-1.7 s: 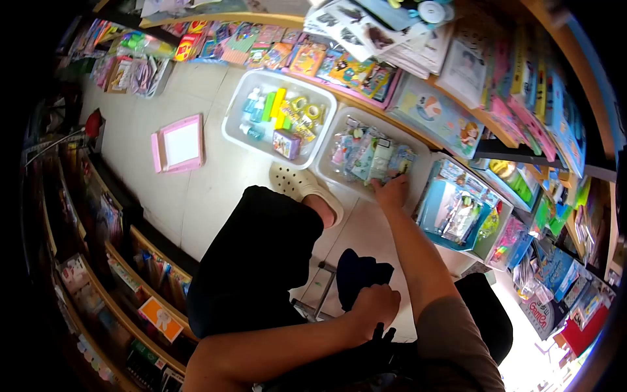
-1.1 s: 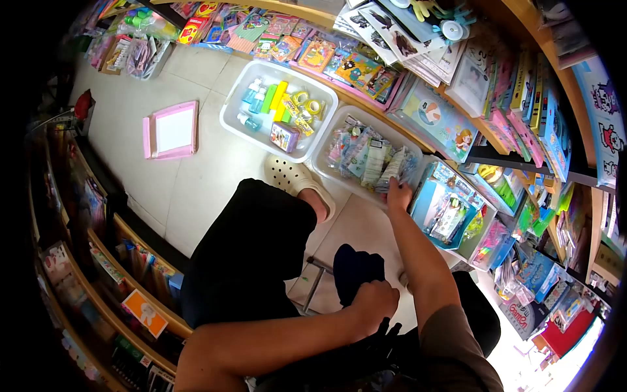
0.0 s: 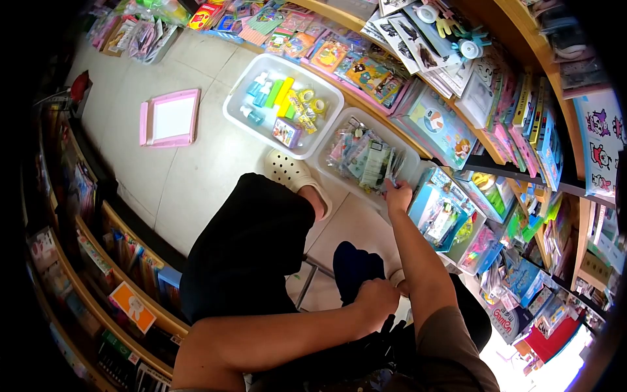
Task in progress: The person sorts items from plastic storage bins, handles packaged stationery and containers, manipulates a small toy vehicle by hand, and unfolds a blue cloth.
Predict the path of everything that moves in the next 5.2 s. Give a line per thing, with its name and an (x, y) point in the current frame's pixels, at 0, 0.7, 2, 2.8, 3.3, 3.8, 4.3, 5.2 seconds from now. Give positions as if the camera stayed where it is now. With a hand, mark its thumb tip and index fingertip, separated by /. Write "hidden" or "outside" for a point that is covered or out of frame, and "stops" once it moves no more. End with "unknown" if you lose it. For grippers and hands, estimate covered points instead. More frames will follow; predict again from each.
dark blue cloth: (355, 268) (354, 270) (357, 266) (377, 308) (367, 300) (407, 305) (405, 309) (416, 283)
left hand: (382, 306)/(384, 297) (381, 307)/(384, 299) (384, 303)/(383, 296) (394, 303)/(395, 292) (381, 294)/(379, 282) (420, 299)/(418, 288) (422, 305)/(419, 293) (424, 307)/(423, 297)
right hand: (386, 180)/(390, 185) (380, 196)/(385, 194) (364, 194)/(369, 186) (499, 352)/(496, 350) (423, 352)/(423, 352) (469, 343)/(470, 340) (455, 247)/(459, 246) (448, 237)/(456, 236)

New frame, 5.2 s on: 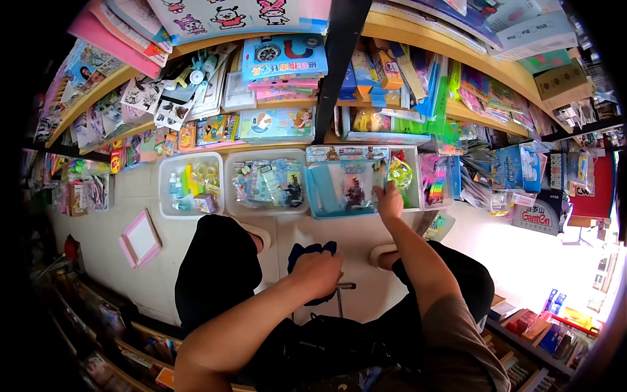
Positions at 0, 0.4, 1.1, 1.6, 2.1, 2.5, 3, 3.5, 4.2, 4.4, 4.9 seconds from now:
dark blue cloth: (310, 257) (299, 261) (303, 260) (306, 251) (316, 243) (330, 256) (302, 245) (320, 254) (277, 283) (269, 299) (259, 287)
pink stationery packet with dark figure: (355, 187) (367, 183) (366, 182) (371, 180) (375, 211) (366, 229) (349, 261) (343, 212) (336, 233) (318, 216) (284, 182)
left hand: (338, 274)/(333, 266) (329, 278)/(325, 270) (333, 280)/(327, 272) (336, 275)/(332, 267) (344, 253)/(335, 239) (370, 268)/(366, 251) (303, 213)/(302, 214) (329, 230)/(339, 235) (282, 258)/(274, 259) (282, 281)/(275, 276) (288, 285)/(282, 277)
right hand: (371, 193)/(382, 186) (368, 206)/(383, 192) (368, 199)/(379, 191) (372, 199)/(375, 193) (373, 207)/(368, 206) (370, 259)/(357, 253) (374, 260)/(360, 258) (338, 246)/(345, 251) (339, 235)/(347, 237) (322, 226)/(326, 221) (291, 191)/(294, 182)

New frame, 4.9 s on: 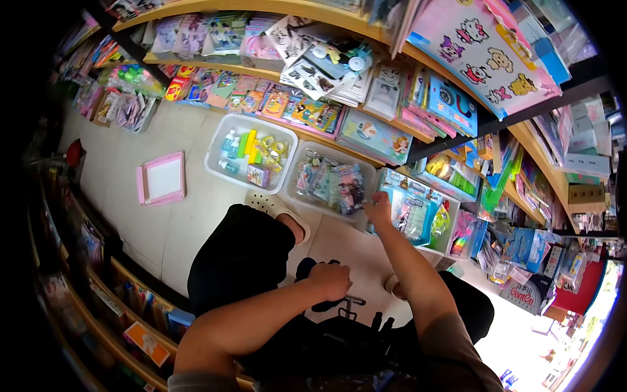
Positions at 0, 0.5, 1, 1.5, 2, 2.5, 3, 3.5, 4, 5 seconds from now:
dark blue cloth: (315, 279) (334, 281) (360, 277) (369, 274) (374, 275) (371, 287) (365, 287) (368, 289) (365, 285) (363, 286)
left hand: (350, 285)/(341, 276) (361, 293)/(349, 285) (375, 289)/(365, 282) (381, 286)/(371, 279) (388, 286)/(378, 279) (385, 284)/(376, 275) (378, 283)/(369, 272) (381, 285)/(372, 276) (374, 281)/(367, 272) (373, 281)/(364, 272)
right hand: (364, 201)/(370, 194) (418, 231)/(419, 230) (438, 247)/(436, 240) (434, 243)/(432, 237) (455, 248)/(451, 244) (491, 292)/(486, 287) (447, 345)/(448, 342) (444, 345)/(443, 341) (448, 339)/(459, 334) (463, 333)/(464, 332)

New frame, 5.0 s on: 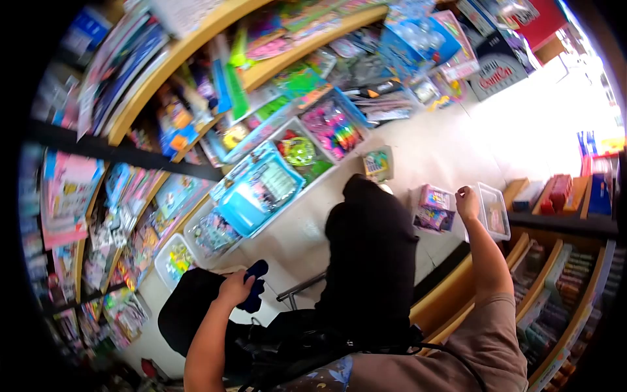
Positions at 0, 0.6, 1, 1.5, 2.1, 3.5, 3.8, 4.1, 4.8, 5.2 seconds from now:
dark blue cloth: (254, 287) (244, 286) (233, 272) (233, 271) (234, 272) (232, 286) (240, 295) (238, 296) (229, 297) (232, 293)
pale green stationery packet: (273, 180) (273, 180) (269, 179) (272, 178) (273, 179) (246, 251) (284, 225) (237, 230) (207, 236) (207, 236)
pink and blue stationery packet: hidden hidden hidden hidden hidden (248, 196) (248, 196) (248, 196) (248, 196) (267, 188)
left hand: (253, 278)/(246, 277) (251, 274)/(246, 271) (252, 273)/(248, 271) (254, 277)/(250, 273) (256, 278)/(251, 274) (207, 250)/(217, 244) (223, 268)/(238, 271) (242, 281)/(246, 281) (236, 287)/(241, 286) (243, 283)/(245, 286)
right hand: (457, 195)/(459, 192) (283, 171)/(285, 166) (271, 197)/(282, 172) (272, 199)/(281, 179) (270, 197)/(280, 182) (224, 277)/(220, 265) (272, 243)/(274, 235) (222, 248)/(222, 238) (224, 228)/(225, 225) (270, 201)/(280, 186)

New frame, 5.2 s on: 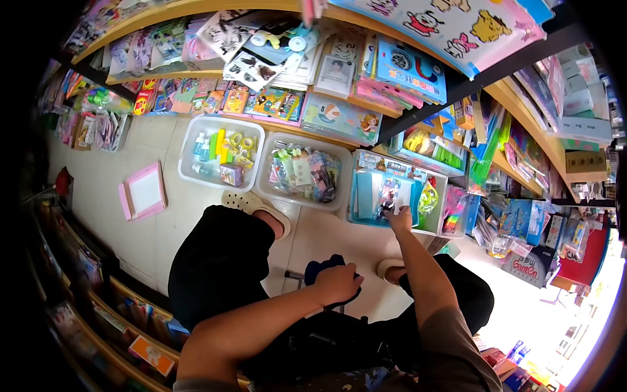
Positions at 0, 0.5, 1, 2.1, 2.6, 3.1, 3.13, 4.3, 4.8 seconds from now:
dark blue cloth: (324, 271) (334, 268) (375, 265) (338, 304) (332, 293) (333, 295) (333, 294) (334, 285) (335, 287)
blue cardboard display tray: (386, 194) (386, 194) (386, 194) (386, 194) (386, 194) (386, 194) (386, 194) (410, 241) (453, 275)
pink and blue stationery packet: (388, 197) (385, 197) (391, 235) (360, 241) (325, 177) (325, 177) (325, 177) hidden hidden
left hand: (361, 279)/(349, 278) (366, 275)/(355, 274) (385, 254)/(377, 247) (357, 288)/(346, 283) (354, 274)/(342, 275) (353, 277)/(341, 276) (353, 276)/(341, 276) (354, 268)/(351, 258) (363, 261)/(351, 259)
right hand: (385, 211)/(401, 209) (378, 209)/(390, 212) (391, 245)/(387, 243) (361, 242)/(365, 253) (350, 199)/(357, 204) (373, 222)/(367, 225) (372, 222)/(367, 224) (436, 272)/(446, 267) (470, 311)/(458, 293)

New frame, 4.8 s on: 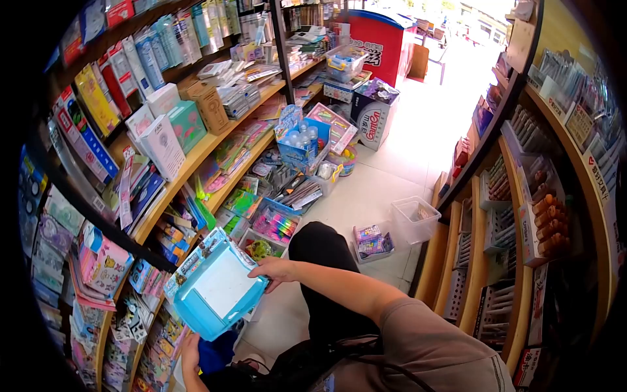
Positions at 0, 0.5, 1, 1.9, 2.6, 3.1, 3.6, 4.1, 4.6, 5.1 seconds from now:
blue cardboard display tray: (218, 286) (264, 185) (400, 212) (390, 226) (383, 233) (380, 236) (382, 229) (398, 213) (378, 229) (378, 229)
right hand: (249, 274)/(250, 276) (315, 196)/(308, 195) (418, 228)/(423, 222) (406, 246)/(414, 236) (405, 252)/(410, 242) (405, 252)/(408, 243) (405, 247)/(411, 238) (426, 236)/(424, 230) (401, 249)/(405, 238) (400, 247)/(405, 235)

